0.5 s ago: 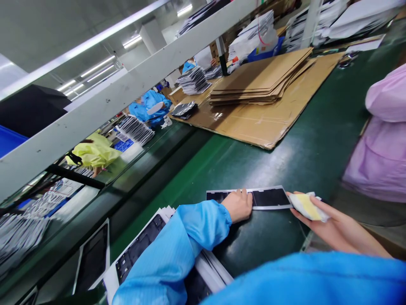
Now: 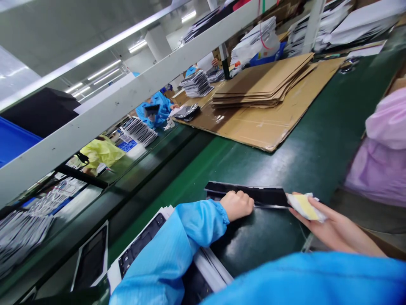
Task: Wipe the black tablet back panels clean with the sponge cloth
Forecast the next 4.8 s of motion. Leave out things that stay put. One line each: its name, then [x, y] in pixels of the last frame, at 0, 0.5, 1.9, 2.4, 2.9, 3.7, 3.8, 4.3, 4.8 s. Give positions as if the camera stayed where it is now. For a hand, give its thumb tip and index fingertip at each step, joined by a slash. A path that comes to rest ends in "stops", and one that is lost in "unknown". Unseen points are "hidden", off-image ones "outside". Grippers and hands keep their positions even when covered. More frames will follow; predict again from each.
yellow and white sponge cloth: [306, 207] [285, 219] hidden hidden [175, 208] [154, 222] stops
glossy backing strip for black film: [247, 195] [241, 196] hidden hidden [213, 202] stops
right hand: [302, 198]/[294, 191] [279, 210]/[274, 205] unknown

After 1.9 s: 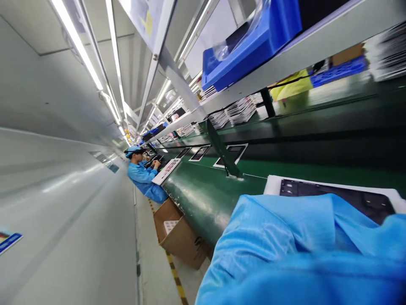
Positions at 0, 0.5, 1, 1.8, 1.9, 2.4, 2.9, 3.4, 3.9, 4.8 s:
yellow and white sponge cloth: hidden hidden outside [387, 201] [386, 201] [383, 202] [382, 202] [379, 204] stops

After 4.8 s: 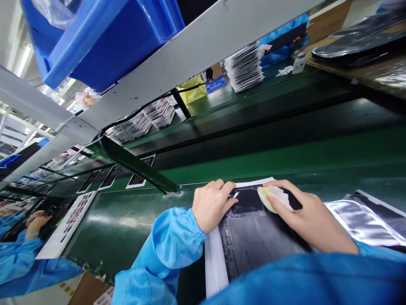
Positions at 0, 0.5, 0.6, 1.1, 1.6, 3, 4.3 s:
yellow and white sponge cloth: [274, 198] [274, 200] [271, 200] [247, 198] [320, 198] [344, 244] outside
black tablet back panel on white sheet: [261, 239] [261, 239] [261, 239] [261, 239] [261, 239] [266, 206] [241, 150]
glossy backing strip for black film: [362, 223] [362, 223] [362, 223] [362, 223] [362, 223] [362, 223] [405, 287]
black adhesive film patch: [247, 201] [248, 203] [248, 203] [248, 203] [248, 203] [275, 155] hidden
left hand: [234, 198]/[233, 190] [229, 210]/[238, 203] [230, 211]/[238, 203] [229, 223]/[236, 214] [265, 217]/[270, 207] [242, 144]/[237, 128] [398, 304]/outside
right hand: [264, 192]/[263, 190] [267, 193]/[264, 190] [264, 192]/[260, 191] [247, 191]/[241, 189] [323, 191]/[310, 184] [350, 216]/[318, 207] outside

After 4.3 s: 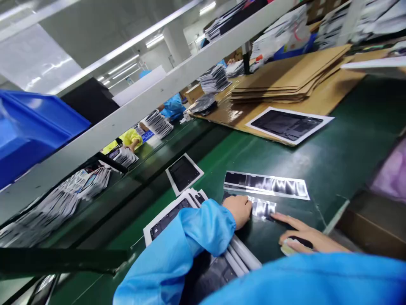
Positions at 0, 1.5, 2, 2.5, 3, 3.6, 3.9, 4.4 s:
yellow and white sponge cloth: [293, 247] [226, 212] [193, 218] [188, 197] [183, 209] stops
glossy backing strip for black film: [255, 208] hidden hidden hidden [240, 197] stops
black adhesive film patch: hidden [212, 198] [180, 212] [173, 214] [173, 219] stops
left hand: [250, 218]/[250, 205] [213, 213]/[210, 195] [166, 214]/[171, 209] [157, 215]/[161, 209] [160, 219]/[166, 215] stops
right hand: [282, 238]/[280, 244] [212, 195]/[204, 199] [186, 204]/[187, 210] [181, 192]/[185, 190] [177, 207]/[179, 203] [178, 209]/[180, 204] stops

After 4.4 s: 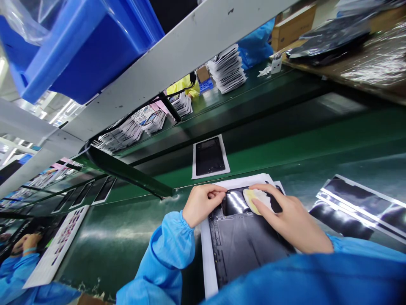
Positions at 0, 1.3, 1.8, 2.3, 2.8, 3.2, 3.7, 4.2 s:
yellow and white sponge cloth: [258, 201] [257, 201] [247, 200] [248, 203] [294, 191] [296, 216] [306, 259] [289, 136]
black tablet back panel on white sheet: [249, 239] [249, 239] [249, 239] [249, 239] [249, 239] [249, 237] [241, 225] [267, 133]
black adhesive film patch: [238, 202] [235, 203] [233, 201] [233, 201] [233, 201] [239, 201] [233, 190] [256, 118]
left hand: [222, 194]/[227, 193] [222, 204]/[227, 199] [214, 218]/[226, 211] [210, 215]/[227, 209] [252, 217]/[259, 207] [242, 186]/[237, 186] [236, 169]/[236, 172] [195, 155]/[195, 142]
right hand: [252, 197]/[248, 191] [252, 199]/[249, 190] [239, 196]/[237, 192] [250, 196]/[244, 191] [288, 183]/[281, 181] [295, 199]/[281, 200] [304, 238]/[283, 237] [285, 125]/[280, 131]

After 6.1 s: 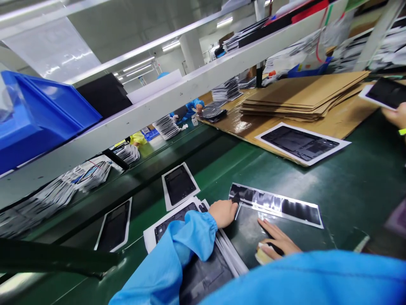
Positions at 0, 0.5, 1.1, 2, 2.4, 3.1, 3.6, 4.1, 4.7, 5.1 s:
yellow and white sponge cloth: [266, 253] [235, 240] [198, 216] [190, 214] stops
black adhesive film patch: [236, 202] [219, 216] [178, 217] [178, 223] stops
left hand: [234, 204]/[233, 212] [219, 228]/[221, 205] [164, 219]/[168, 213] [167, 221]/[173, 220] [168, 221]/[173, 220] [168, 221]/[173, 219] [169, 221]/[173, 220] [168, 221]/[173, 220] [171, 222]/[172, 218] [171, 223]/[172, 219]
right hand: [258, 246]/[255, 248] [223, 219]/[217, 229] [195, 205]/[193, 207] [186, 212]/[186, 207] [185, 213]/[186, 209] [183, 213]/[185, 210] [184, 214]/[185, 209] stops

